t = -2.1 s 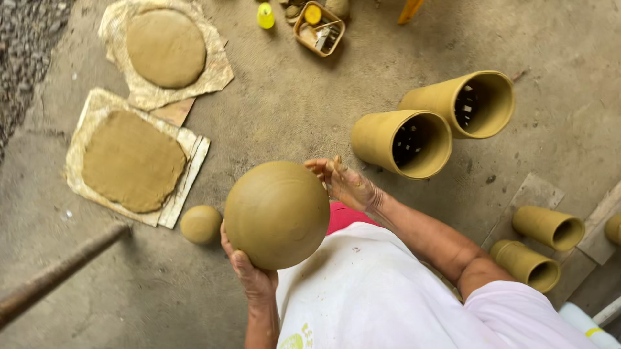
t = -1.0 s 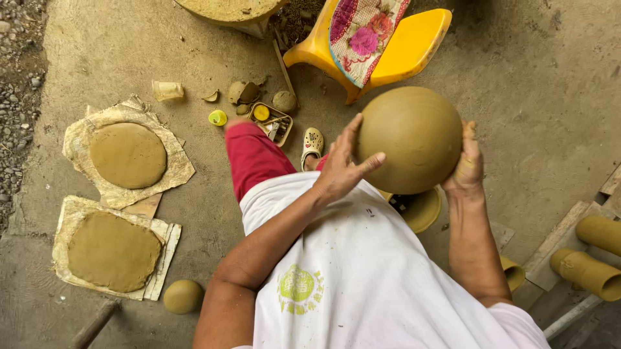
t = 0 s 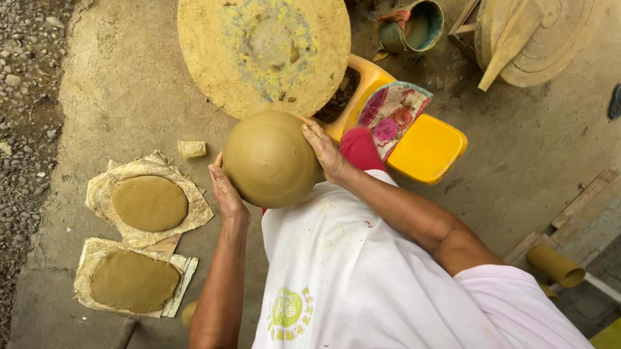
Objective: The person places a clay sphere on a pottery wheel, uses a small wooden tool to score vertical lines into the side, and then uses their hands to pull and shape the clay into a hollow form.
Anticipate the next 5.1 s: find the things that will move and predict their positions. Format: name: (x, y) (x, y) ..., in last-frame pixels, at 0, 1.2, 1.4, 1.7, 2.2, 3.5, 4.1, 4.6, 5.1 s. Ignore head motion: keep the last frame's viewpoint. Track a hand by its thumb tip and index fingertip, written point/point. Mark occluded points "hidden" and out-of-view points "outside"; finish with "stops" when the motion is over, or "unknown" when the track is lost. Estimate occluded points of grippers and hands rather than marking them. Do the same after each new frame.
round clay sphere: (271, 159) (241, 94) (235, 94) (247, 120) (247, 120) (234, 100) (232, 101) (230, 99) (237, 88)
left hand: (213, 170)/(221, 155) (204, 140)/(213, 115) (205, 144)/(207, 116) (219, 167)/(208, 164) (237, 194)/(243, 189) (205, 154)/(178, 134) (224, 151)/(192, 144) (230, 150)/(196, 141) (190, 154)/(186, 154)
right hand: (307, 131)/(296, 122) (262, 49)/(254, 46) (258, 48)/(249, 39) (275, 70)/(261, 51) (316, 50)/(309, 41) unknown

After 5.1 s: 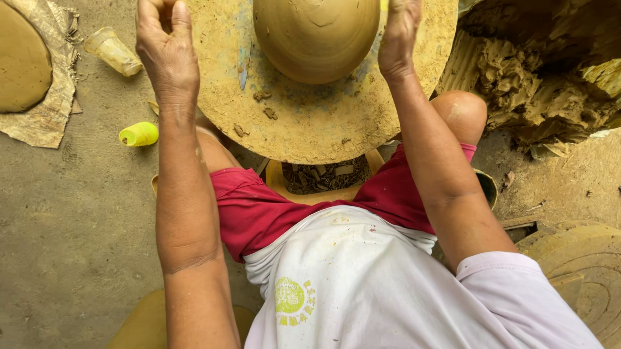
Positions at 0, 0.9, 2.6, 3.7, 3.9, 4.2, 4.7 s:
round clay sphere: (316, 27) (303, 24) outside outside outside outside (357, 14)
curved clay-coated shell scraper: hidden hidden (149, 165) (171, 175) (158, 165) (156, 162) (152, 156)
left hand: (191, 7)/(182, 7) (238, 62)/(221, 57) (125, 163)/(123, 159) (192, 185)/(183, 176) (174, 171)/(161, 165) (187, 157)/(183, 160) (197, 152)/(194, 150)
right hand: outside (340, 35)/outside (402, 0)/outside (411, 2)/outside (412, 2)/outside outside outside

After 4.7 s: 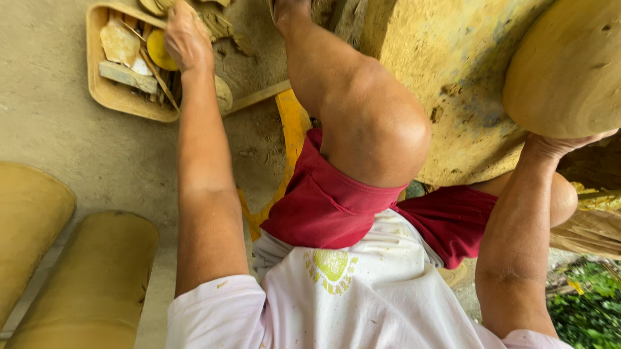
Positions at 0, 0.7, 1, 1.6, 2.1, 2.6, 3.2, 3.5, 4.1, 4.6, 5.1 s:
round clay sphere: (569, 66) (570, 68) (575, 67) (575, 117) (575, 117) (592, 136) (603, 149) (597, 134) (609, 158) (610, 158) (594, 130)
thin wooden scoring stick: (201, 10) outside outside (552, 285) (548, 248) (598, 182) (596, 194) (580, 180) (609, 174) (586, 146) (581, 133)
round pottery wheel: (493, 73) (493, 73) (493, 73) (493, 73) (493, 73) (493, 73) (493, 73) (493, 73) (505, 111) (519, 129) (525, 124)
curved clay-coated shell scraper: (250, 83) (363, 153) stops
left hand: (188, 12)/(186, 7) (223, 36)/(230, 25) outside (522, 285)/(594, 298) (538, 188)/outside (509, 148)/outside (522, 18)/(511, 16) (521, 58)/(521, 23) (513, 148)/(589, 42) (558, 146)/(591, 28) (562, 156)/(569, 39)
right hand: (614, 89)/outside (602, 91)/(614, 81) (601, 99)/(608, 89) (523, 290)/(553, 284) (548, 248)/(560, 253) (577, 192)/(601, 187) (582, 199)/(596, 199) (566, 191)/(574, 194) (581, 184)/(608, 185) (573, 165)/(576, 162) (574, 147)/(573, 143)

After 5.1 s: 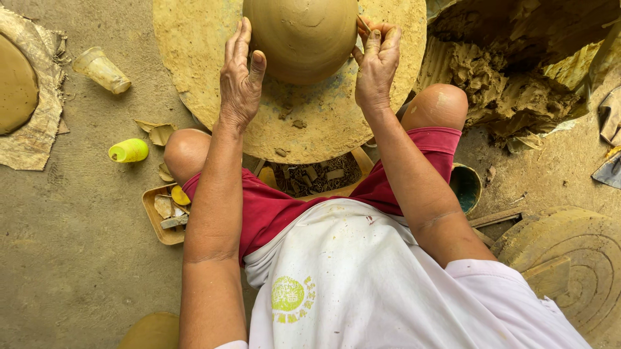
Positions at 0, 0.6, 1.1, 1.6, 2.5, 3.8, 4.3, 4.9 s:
thin wooden scoring stick: (363, 23) (367, 15) hidden hidden (319, 91) (329, 18) (311, 17) (317, 20)
left hand: (260, 60)/(244, 20) (227, 38)/(224, 15) (232, 41)/(228, 16) (265, 47)/(242, 30) (302, 78)/(302, 76) (299, 83)/(248, 16) (300, 85)/(251, 17) (304, 85)/(251, 17)
right hand: (375, 32)/(369, 31) (379, 28)/(374, 14) (365, 15)/(348, 1) outside/(334, 3) (334, 85)/(332, 82) (329, 24)/(332, 13) (318, 31)/(318, 26) (326, 32)/(324, 31)

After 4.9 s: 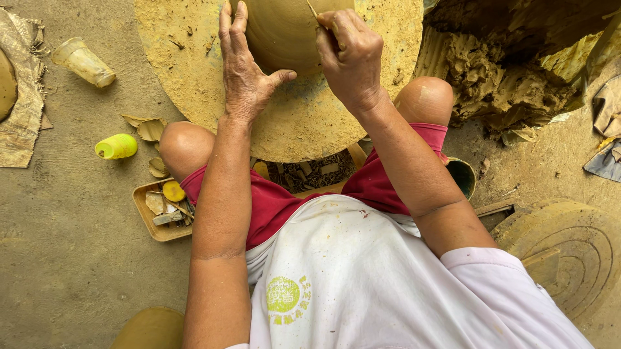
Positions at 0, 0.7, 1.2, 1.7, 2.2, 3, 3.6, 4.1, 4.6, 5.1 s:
thin wooden scoring stick: (313, 11) (315, 11) (313, 40) (310, 23) (313, 40) (319, 67) (321, 27) (314, 30) (319, 60) (323, 38)
right hand: (324, 24)/(321, 23) (325, 20)/(322, 21) (323, 54)/(322, 51) (318, 38)/(317, 34) (321, 55)/(319, 53) (325, 83)/(326, 78) (331, 43)/(327, 43) (323, 47)/(321, 46) (327, 75)/(327, 73) (335, 52)/(331, 56)

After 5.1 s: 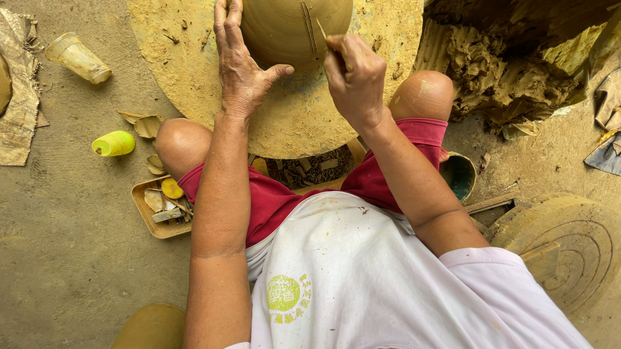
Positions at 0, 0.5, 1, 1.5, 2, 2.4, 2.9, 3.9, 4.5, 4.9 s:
thin wooden scoring stick: (321, 30) (313, 11) (320, 42) (323, 60) (318, 14) (314, 14) (323, 41) (385, 43) (359, 56) (305, 32)
left hand: (296, 73)/(238, 1) (294, 73)/(239, 1) (293, 75)/(237, 1) (294, 73)/(236, 1) (296, 76)/(234, 0) (294, 77)/(235, 2) (294, 75)/(236, 4) (276, 72)/(212, 9) (301, 81)/(231, 16) (302, 78)/(234, 14)
right hand: (333, 45)/(330, 48) (323, 27)/(321, 24) (329, 57)/(328, 55) (330, 73)/(330, 73) (331, 29)/(327, 29) (325, 28)/(323, 28) (333, 55)/(330, 55) (385, 58)/(394, 45) (362, 63)/(359, 61) (310, 53)/(311, 48)

